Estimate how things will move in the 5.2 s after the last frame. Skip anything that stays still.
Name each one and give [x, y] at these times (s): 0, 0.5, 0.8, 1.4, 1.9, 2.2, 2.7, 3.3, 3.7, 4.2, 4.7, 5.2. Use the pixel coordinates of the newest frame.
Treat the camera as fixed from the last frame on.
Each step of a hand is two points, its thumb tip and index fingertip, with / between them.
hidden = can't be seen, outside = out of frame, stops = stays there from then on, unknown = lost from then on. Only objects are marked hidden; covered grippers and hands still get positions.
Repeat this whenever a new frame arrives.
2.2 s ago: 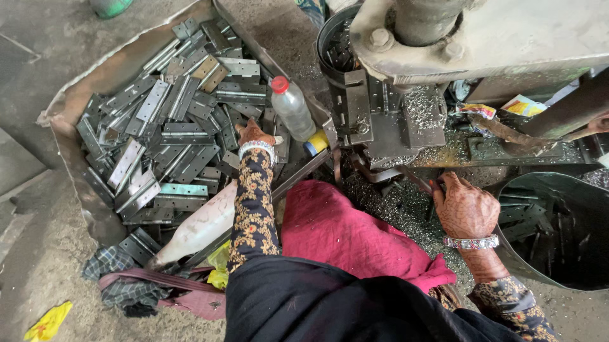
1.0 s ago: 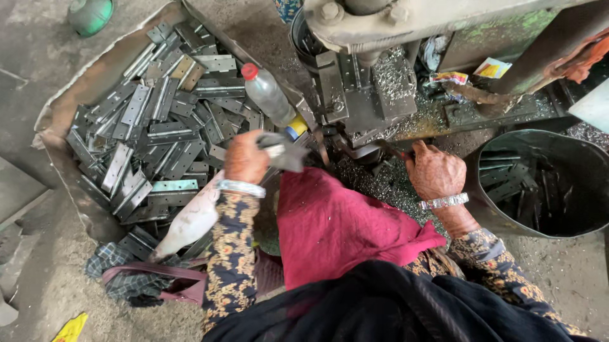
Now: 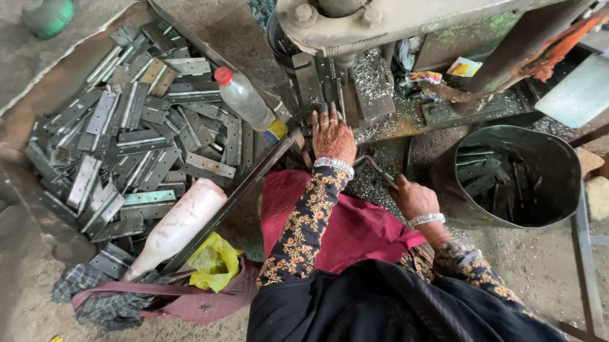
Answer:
steel hinge: [331, 97] [333, 101] [334, 97] [332, 88] [331, 87] [332, 78] [331, 78] [327, 75] [336, 92] [334, 83] [340, 92] [338, 86]
left hand: [348, 124]/[336, 110] [352, 132]/[337, 119] [349, 128]/[336, 120] [341, 116]/[334, 107] [339, 115]/[334, 112] [342, 109]/[337, 102] [335, 107]/[331, 98] [332, 98]/[328, 91] [341, 121]/[335, 103] [334, 110]/[330, 98] [337, 116]/[333, 105] [333, 107]/[329, 97]
right hand: [390, 188]/[402, 183] [388, 187]/[399, 183] [386, 187]/[399, 183] [385, 181]/[398, 177] [383, 185]/[395, 184] [386, 182]/[399, 179] [386, 186]/[398, 184] [384, 188]/[398, 186] [383, 176]/[398, 168] [385, 178]/[397, 166] stops

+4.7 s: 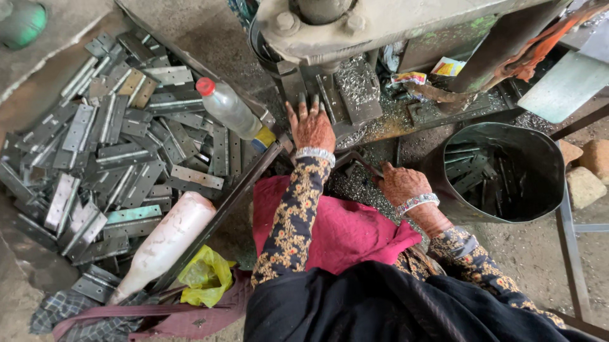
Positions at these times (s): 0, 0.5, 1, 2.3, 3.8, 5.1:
steel hinge: [328, 97] [327, 91] [323, 86] [316, 83] [312, 83] hidden
left hand: [326, 121]/[322, 110] [322, 112]/[318, 103] [317, 100]/[314, 86] [340, 116]/[331, 113] [330, 106]/[323, 97] [322, 107]/[312, 94]
right hand: [377, 180]/[386, 168] [376, 181]/[385, 166] [376, 182]/[385, 172] [374, 176]/[382, 162] [378, 185]/[389, 178] [377, 192]/[389, 182]

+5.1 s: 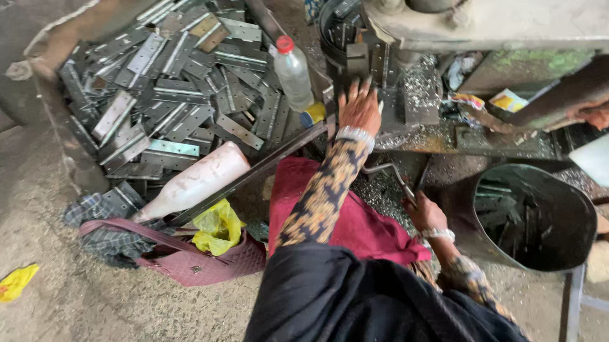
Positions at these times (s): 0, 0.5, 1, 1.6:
bent metal press lever: [397, 174] [395, 166] [391, 161] [408, 157]
steel hinge: [239, 134] [239, 134] [270, 125] [376, 106]
left hand: [383, 102]/[376, 87] [277, 127]/[260, 110] [259, 126]/[260, 128] [373, 120]/[376, 94]
right hand: [404, 201]/[418, 195] [418, 170]/[430, 168] [413, 171]/[423, 164] [423, 172]/[438, 163]

